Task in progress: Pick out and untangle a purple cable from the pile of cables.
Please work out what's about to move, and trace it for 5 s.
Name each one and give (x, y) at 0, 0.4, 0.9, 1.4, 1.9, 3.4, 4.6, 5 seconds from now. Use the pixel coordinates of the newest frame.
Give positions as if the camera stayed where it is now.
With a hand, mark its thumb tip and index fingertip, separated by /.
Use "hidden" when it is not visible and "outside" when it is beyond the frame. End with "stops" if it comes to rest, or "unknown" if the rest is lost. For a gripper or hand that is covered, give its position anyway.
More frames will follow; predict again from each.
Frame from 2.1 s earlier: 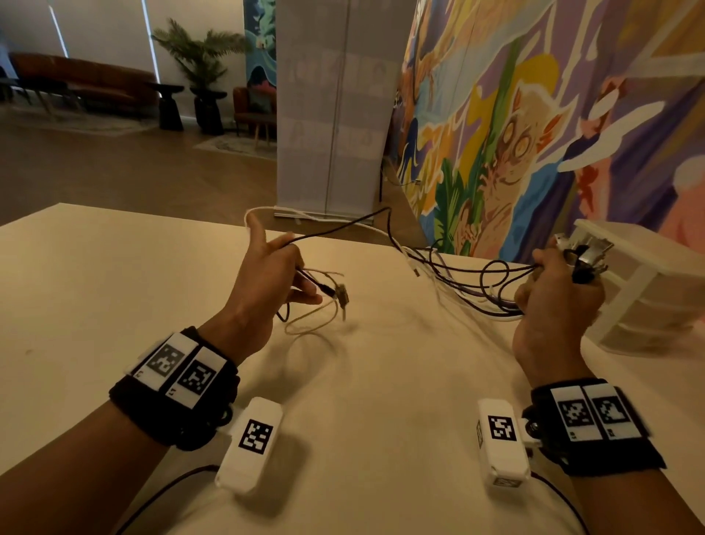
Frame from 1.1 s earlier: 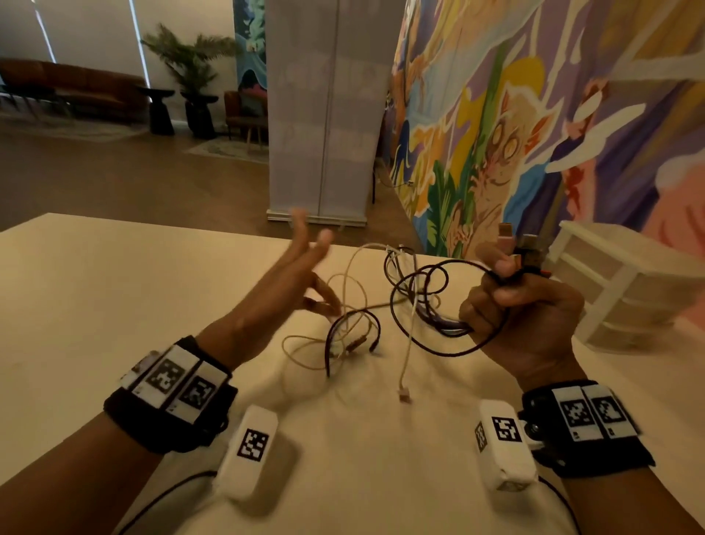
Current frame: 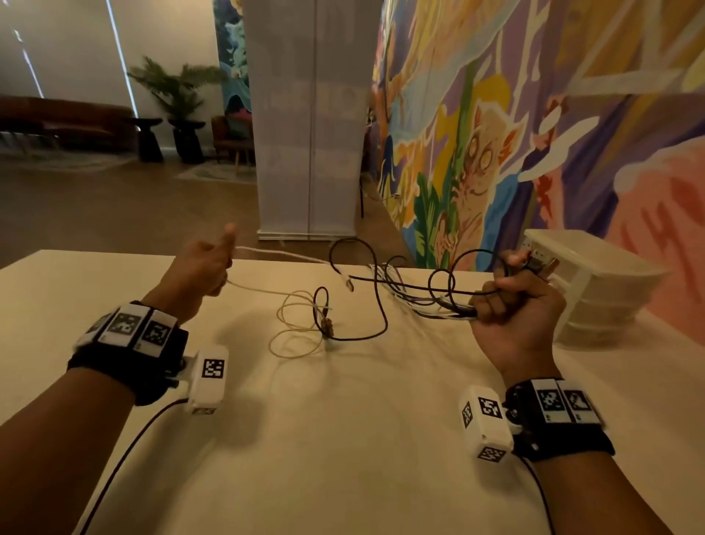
bundle of black and white cables: (463, 289) (449, 290) (421, 303) (403, 308) (397, 311) (462, 288) (429, 293) (396, 305)
thin white cable: (295, 314) (314, 324) (329, 344) (329, 344) (329, 344) (305, 313) (268, 352) (266, 372)
left hand: (235, 221)/(237, 257) (267, 273)/(243, 296) (410, 275)/(404, 274) (362, 291)/(367, 301) (338, 287)/(357, 302) (254, 262)/(260, 256) (324, 297)/(333, 304) (343, 309)/(348, 310)
right hand: (496, 285)/(511, 267) (476, 287)/(489, 274) (419, 306)/(430, 300) (427, 271)/(418, 276) (400, 297)/(445, 302) (501, 253)/(502, 265) (463, 249)/(450, 266) (379, 288)/(374, 280)

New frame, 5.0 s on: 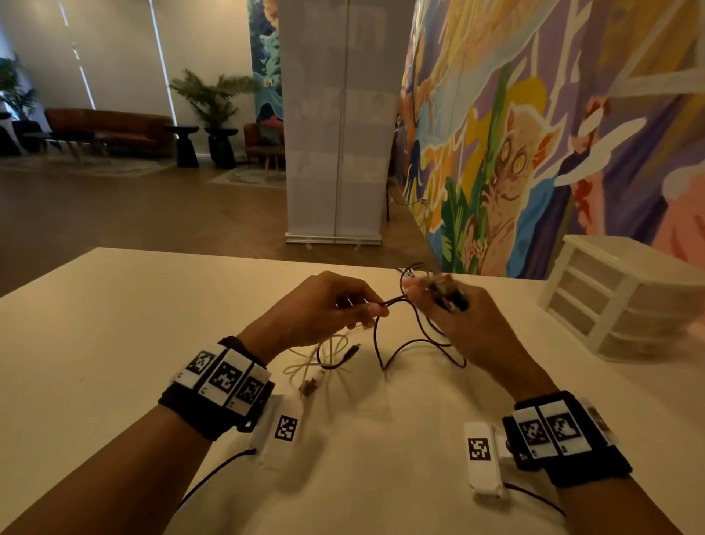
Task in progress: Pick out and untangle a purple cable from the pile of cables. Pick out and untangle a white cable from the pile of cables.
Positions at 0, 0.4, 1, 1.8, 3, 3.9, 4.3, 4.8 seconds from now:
bundle of black and white cables: (432, 307) (449, 301) (437, 305) (446, 244) (431, 305) (419, 307) (407, 318) (454, 303)
thin white cable: (314, 364) (322, 367) (334, 348) (334, 348) (334, 348) (343, 337) (351, 367) (379, 373)
left hand: (379, 309)/(384, 310) (359, 325)/(360, 325) (328, 249)/(330, 266) (314, 235)/(301, 200) (390, 304)/(391, 278) (335, 295)/(337, 302) (300, 310)/(331, 277) (371, 329)/(357, 309)
right hand: (415, 289)/(409, 282) (456, 270)/(456, 287) (429, 289)/(434, 306) (460, 198)/(459, 220) (421, 307)/(432, 324) (402, 308)/(413, 301) (381, 354)/(386, 357) (464, 288)/(469, 305)

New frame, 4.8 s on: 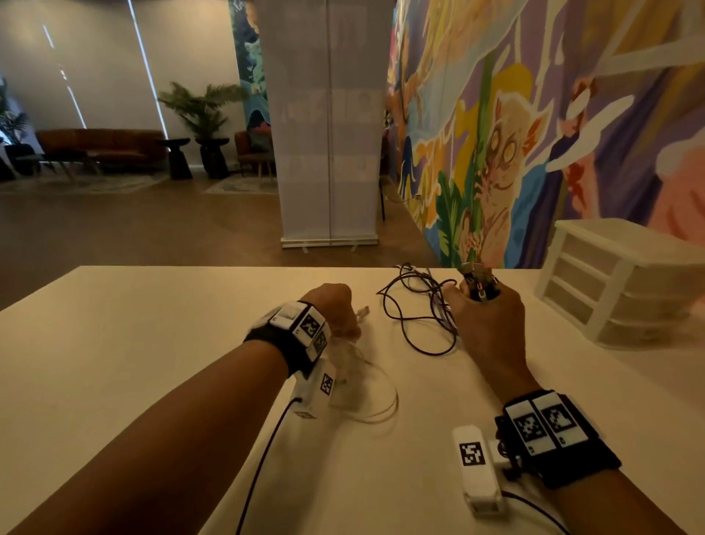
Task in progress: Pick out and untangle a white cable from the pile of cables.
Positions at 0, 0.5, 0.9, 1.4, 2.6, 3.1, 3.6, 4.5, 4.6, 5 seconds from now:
bundle of black and white cables: (441, 300) (433, 302) (414, 303) (410, 309) (396, 311) (406, 307) (385, 320) (411, 302) (418, 300) (432, 292)
thin white cable: (361, 381) (380, 388) (335, 400) (310, 408) (311, 394) (308, 409) (320, 407) (356, 350) (379, 350) (404, 318)
left hand: (360, 332)/(344, 313) (405, 295)/(399, 288) (390, 322)/(388, 321) (343, 318)/(352, 323) (312, 289)/(328, 294) (321, 289)/(350, 319) (322, 300)/(332, 295) (313, 314)/(323, 320) (312, 310)/(321, 318) (403, 213)/(404, 174)
right hand: (451, 284)/(457, 301) (413, 278)/(415, 297) (402, 282)/(403, 306) (452, 263)/(444, 294) (381, 306)/(389, 319) (402, 281)/(391, 280) (357, 358)/(359, 307) (405, 293)/(401, 309) (422, 281)/(416, 298) (439, 268)/(441, 292)

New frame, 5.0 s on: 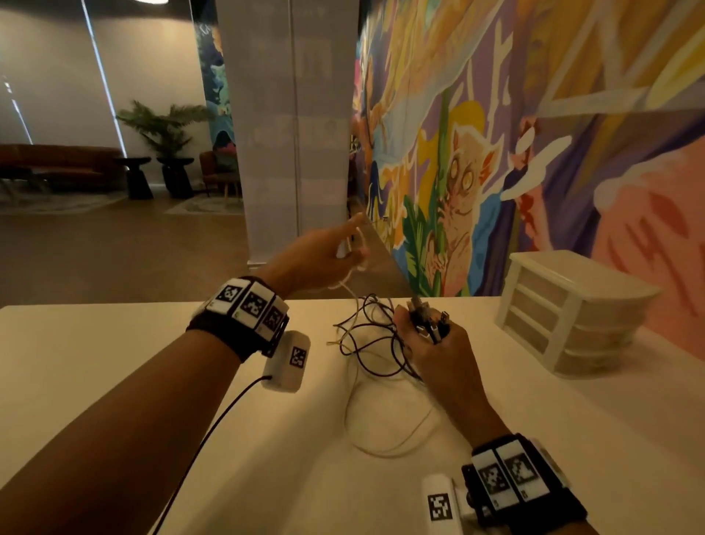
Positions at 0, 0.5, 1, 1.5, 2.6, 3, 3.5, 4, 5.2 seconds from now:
bundle of black and white cables: (394, 333) (377, 344) (408, 345) (410, 345) (393, 338) (374, 333) (356, 348) (353, 363) (341, 361)
thin white cable: (358, 386) (361, 407) (371, 400) (376, 401) (368, 411) (377, 405) (365, 444) (348, 453) (342, 446)
left hand: (364, 251)/(364, 212) (324, 313)/(315, 322) (373, 318)/(371, 324) (384, 344)/(391, 330) (354, 309)/(363, 308) (358, 264)/(367, 247) (336, 349)/(340, 351) (347, 374)/(337, 373) (316, 344)/(323, 342)
right hand: (400, 308)/(403, 333) (375, 329)/(378, 334) (428, 303)/(449, 337) (426, 304)/(447, 342) (399, 316)/(418, 341) (361, 310)/(376, 318) (327, 386)/(334, 382) (331, 398)/(345, 361) (310, 394)/(320, 383)

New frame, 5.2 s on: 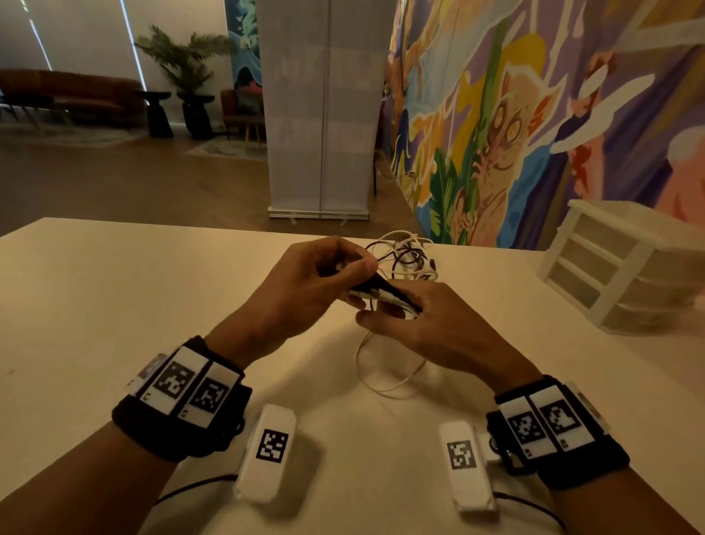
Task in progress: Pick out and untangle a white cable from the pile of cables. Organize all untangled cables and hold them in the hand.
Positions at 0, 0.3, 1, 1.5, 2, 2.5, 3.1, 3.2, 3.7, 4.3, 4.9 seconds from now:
bundle of black and white cables: (391, 285) (378, 279) (378, 279) (374, 265) (371, 276) (378, 275) (381, 276) (378, 277) (379, 266) (376, 275) (346, 260)
thin white cable: (388, 366) (380, 363) (387, 359) (381, 359) (380, 361) (393, 360) (395, 380) (394, 378) (385, 379) hidden hidden
left hand: (366, 264)/(373, 263) (352, 254)/(360, 261) (353, 252)/(375, 254) (334, 212)/(381, 222) (364, 231)/(380, 227) (340, 251)/(338, 237) (362, 262)/(355, 247) (363, 260)/(351, 249) (359, 225)/(389, 243) (371, 243)/(377, 239) (270, 167)/(298, 184)
right hand: (357, 313)/(364, 307) (370, 281)/(361, 311) (373, 278)/(368, 317) (371, 264)/(352, 303) (383, 253)/(352, 282) (393, 252)/(378, 291) (389, 255)/(373, 294) (385, 255)/(363, 286) (366, 269)/(354, 302) (346, 309)/(343, 331) (340, 271)/(360, 275)

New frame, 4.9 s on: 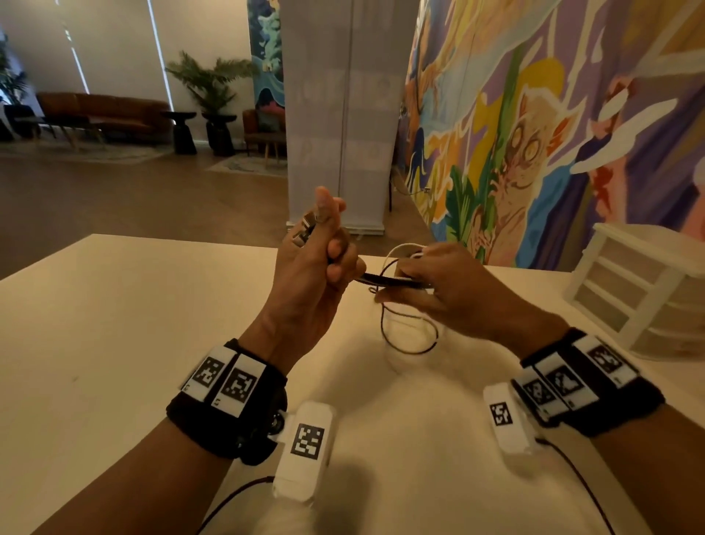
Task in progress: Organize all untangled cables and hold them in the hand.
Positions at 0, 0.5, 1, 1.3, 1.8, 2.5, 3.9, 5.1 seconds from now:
bundle of black and white cables: (386, 282) (374, 295) (391, 259) (361, 281) (365, 281) (327, 218) (390, 270) (362, 267)
left hand: (321, 198)/(345, 213) (358, 263)/(358, 273) (361, 284)/(371, 293) (351, 286)/(357, 296) (355, 311)/(358, 319) (235, 213)/(247, 221) (343, 311)/(346, 326) (308, 273)/(317, 290)
right hand: (379, 293)/(394, 296) (394, 295)/(386, 274) (445, 251)/(440, 235) (419, 263)/(418, 216) (387, 285)/(382, 258) (486, 331)/(519, 275) (472, 210)/(459, 236) (406, 274)/(410, 278)

